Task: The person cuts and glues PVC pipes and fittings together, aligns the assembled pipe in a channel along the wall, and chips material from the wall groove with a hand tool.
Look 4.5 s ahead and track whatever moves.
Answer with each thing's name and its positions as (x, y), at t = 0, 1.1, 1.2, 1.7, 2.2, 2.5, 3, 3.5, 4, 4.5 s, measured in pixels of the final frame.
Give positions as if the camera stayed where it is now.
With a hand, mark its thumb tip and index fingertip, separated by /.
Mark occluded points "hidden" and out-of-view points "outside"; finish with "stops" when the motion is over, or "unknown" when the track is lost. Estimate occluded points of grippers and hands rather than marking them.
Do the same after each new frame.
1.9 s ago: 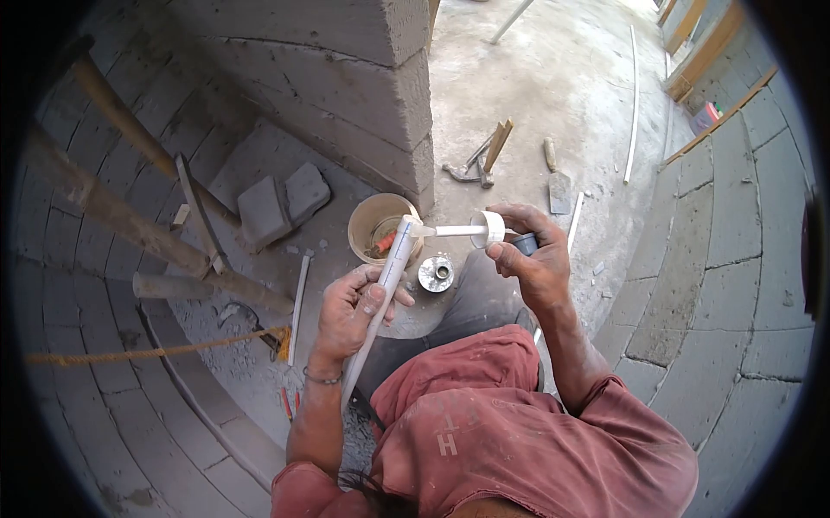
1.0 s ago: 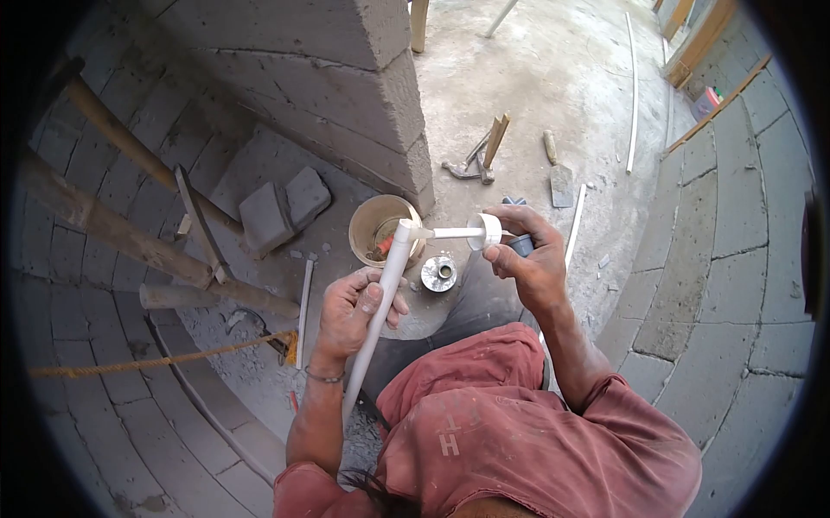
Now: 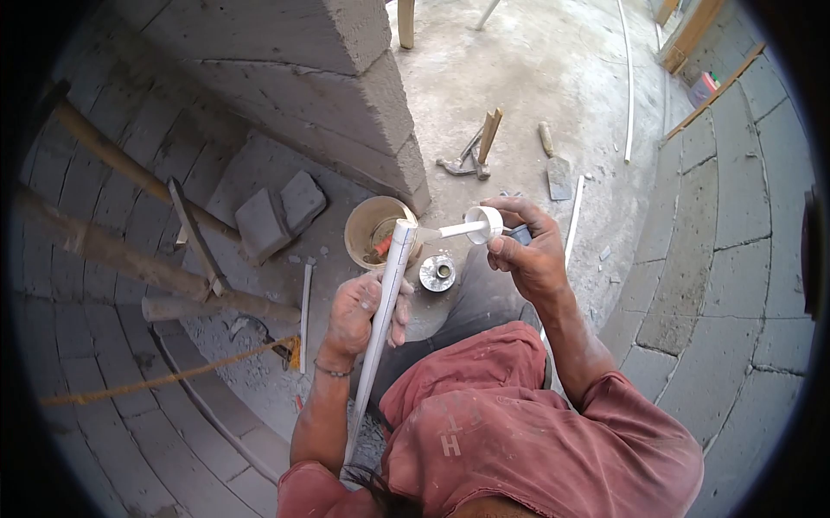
long white PVC pipe: (379, 334) (350, 316) (351, 313) (374, 328) (382, 329) (380, 338) (366, 324) (342, 313) (346, 277) (346, 280)
white glue cap with brush: (481, 225) (443, 266) (438, 270) (450, 262) (458, 232) (439, 222) (491, 216) (516, 236) (512, 237) (491, 240)
gray PVC tee fitting: (519, 236) hidden hidden hidden (462, 267) (441, 259) (427, 250) (371, 240) (344, 253) (325, 263)
left hand: (373, 284)/(408, 288) (320, 245)/(345, 251) (319, 243)/(342, 249) (387, 250)/(387, 251) (443, 262)/(424, 245) (453, 269)/(433, 246) (429, 256)/(426, 243) (378, 240)/(380, 231) (343, 241)/(337, 250) (329, 258)/(321, 250)
right hand: (488, 244)/(486, 207) (447, 269)/(443, 255) (440, 273)/(437, 264) (449, 268)/(451, 253) (467, 231)/(452, 232) (452, 219)/(430, 219) (502, 215)/(489, 217) (526, 234)/(514, 235) (523, 234)/(509, 235) (500, 236)/(488, 240)

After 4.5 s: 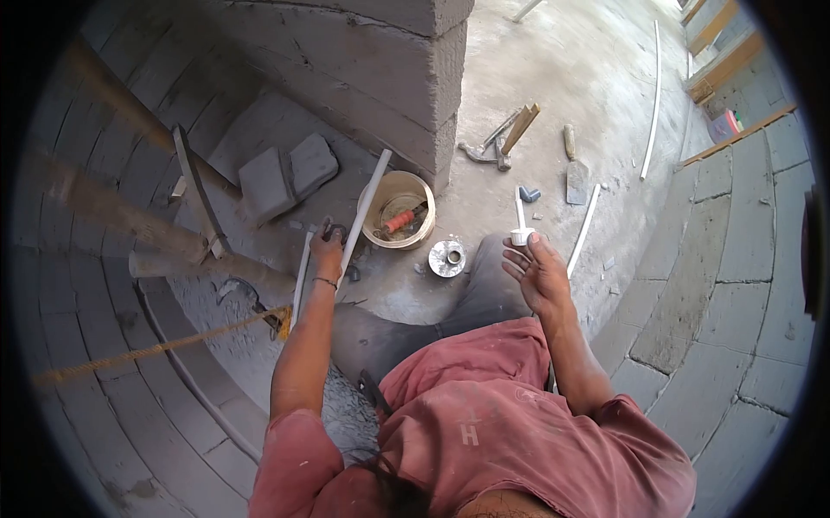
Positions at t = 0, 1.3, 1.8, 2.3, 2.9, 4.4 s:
long white PVC pipe: (348, 253) (249, 215) (270, 319) stops
white glue cap with brush: (523, 236) (466, 224) (453, 223) (408, 299) (404, 308) (447, 256)
gray PVC tee fitting: (333, 233) hidden (297, 231) (333, 293) (350, 300) (350, 309)
left hand: (339, 229)/(331, 220) (261, 212)/(249, 215) (295, 226)/(292, 218) (315, 296)/(317, 285) (330, 309)/(328, 293) (343, 317)/(345, 305)
right hand: (533, 234)/(519, 235) (476, 217)/(467, 223) (458, 220)/(453, 220) (417, 321)/(413, 280) (425, 321)/(398, 305) (451, 263)/(447, 258)

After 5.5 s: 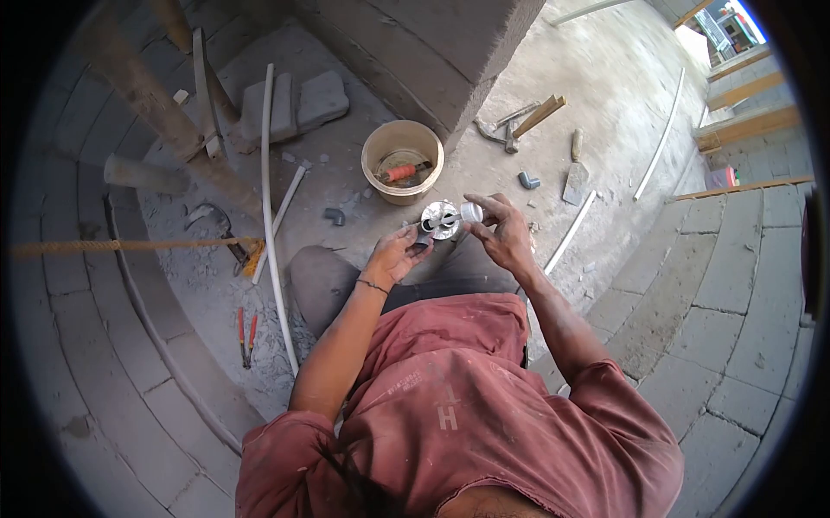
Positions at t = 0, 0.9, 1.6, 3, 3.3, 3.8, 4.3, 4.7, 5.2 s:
white glue cap with brush: (469, 212) (454, 217) (456, 214) (474, 225) (482, 239) (481, 265) (533, 209) (469, 201) (461, 214)
gray PVC tee fitting: (423, 234) (402, 214) (381, 189) (405, 218) (398, 220) (400, 211) (395, 216) (394, 232) (317, 268)
left hand: (414, 228)/(422, 227) (391, 215)/(400, 200) (372, 198)/(377, 169) (392, 204)/(410, 201) (397, 230)/(401, 195) (394, 229)/(397, 187) (375, 200)/(406, 201) (374, 208)/(397, 218) (296, 261)/(313, 264)
right hand: (468, 229)/(470, 198) (464, 236)/(451, 206) (466, 243)/(474, 200) (502, 251)/(498, 217) (510, 276)/(525, 231) (501, 290)/(535, 242) (555, 246)/(589, 186) (497, 233)/(498, 180) (466, 222)/(458, 204)

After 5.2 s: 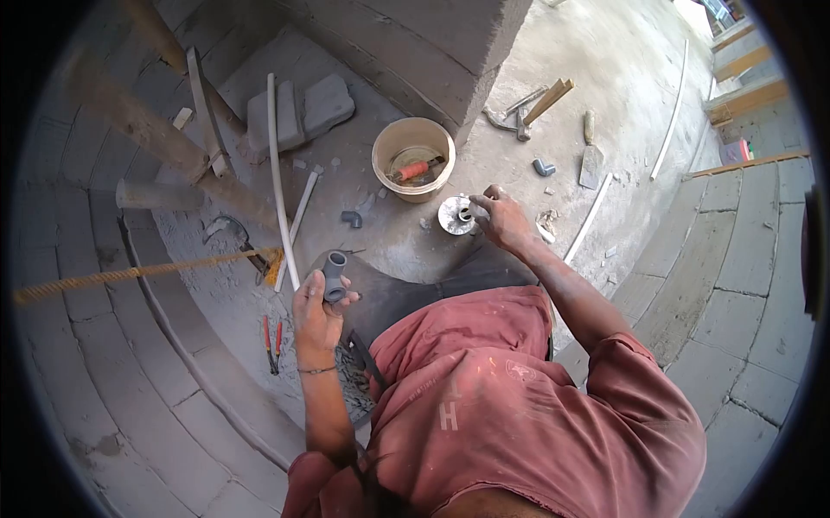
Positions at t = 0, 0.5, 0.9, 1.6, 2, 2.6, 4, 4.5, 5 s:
long white PVC pipe: (280, 207) (280, 207) (286, 224) hidden (125, 358) (250, 362) (266, 394) (248, 405) (215, 447)
gray PVC tee fitting: (335, 277) (292, 285) (248, 302) (126, 378) (114, 425) (144, 416) (141, 407) (132, 419) (95, 433)
left hand: (313, 272)/(331, 273) (275, 283)/(293, 282) (230, 303)/(246, 293) (116, 399)/(119, 370) (109, 439)/(110, 417) (130, 422)/(133, 408) (127, 410)/(131, 393) (116, 422)/(121, 403) (79, 447)/(81, 421)
right hand: (482, 217)/(473, 199) (390, 225)/(391, 204) (278, 227)/(278, 219) unknown

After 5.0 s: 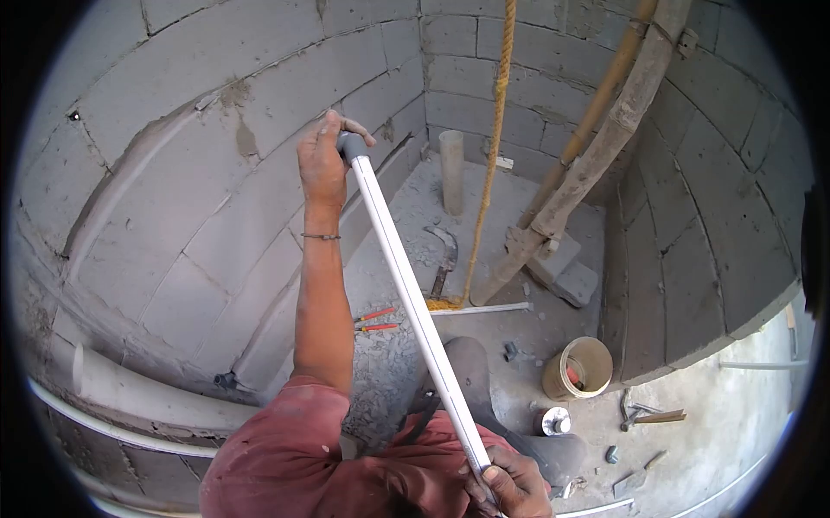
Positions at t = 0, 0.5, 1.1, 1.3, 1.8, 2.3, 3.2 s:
long white PVC pipe: (419, 317) (411, 316) (406, 313) (392, 306) (399, 315) (400, 312) (424, 326)
gray PVC tee fitting: (353, 148) (341, 153) (328, 159) (318, 146) (333, 165) (333, 174) (361, 208)
left hand: (332, 114)/(362, 130) (318, 118)/(349, 136) (282, 120)/(313, 129) (247, 109)/(279, 132) (294, 101)/(325, 113) (285, 125)/(310, 136) (346, 196)/(364, 192)
right hand: (485, 470)/(467, 476) (478, 474)/(457, 452) (480, 442)/(457, 447) (489, 447)/(455, 453) (480, 453)/(458, 441) (477, 447)/(453, 436) (473, 441)/(485, 423)

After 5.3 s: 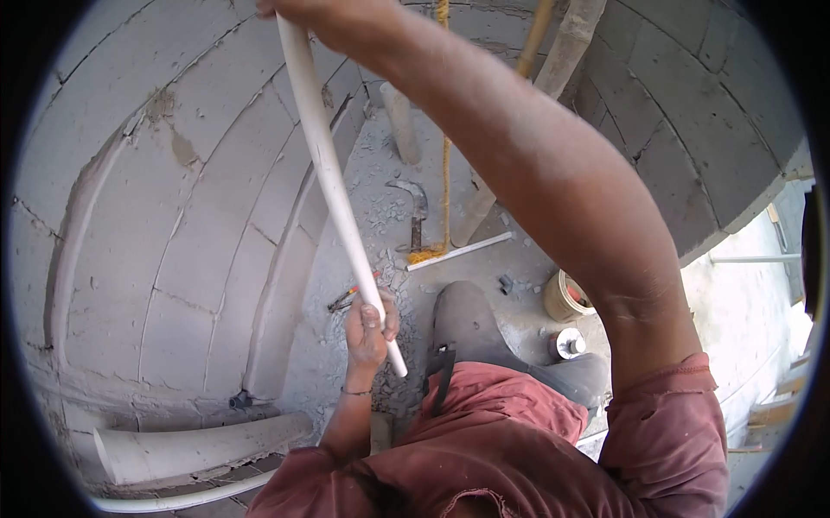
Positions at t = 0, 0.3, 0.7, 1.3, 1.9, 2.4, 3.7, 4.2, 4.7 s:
long white PVC pipe: (335, 194) (317, 190) (329, 240) (335, 232) (318, 277) (296, 292) (268, 288) (282, 247) (283, 244)
gray PVC tee fitting: hidden hidden (358, 84) (399, 91) (333, 90) (284, 97) (290, 152) (328, 124) (333, 122)
left hand: (368, 308)/(387, 294) (325, 307)/(328, 312) (327, 317)/(332, 324) (327, 301)/(333, 312) (322, 315)/(319, 317) (297, 335)/(288, 331) (256, 386)/(251, 394) (243, 398)/(247, 394) (245, 397)/(250, 394)
right hand: outside (407, 300)/(411, 288) (563, 330)/(560, 319) (618, 327)/(618, 330) (484, 240)/(482, 244) (296, 233)/(296, 238) (276, 260)/(278, 259) stops

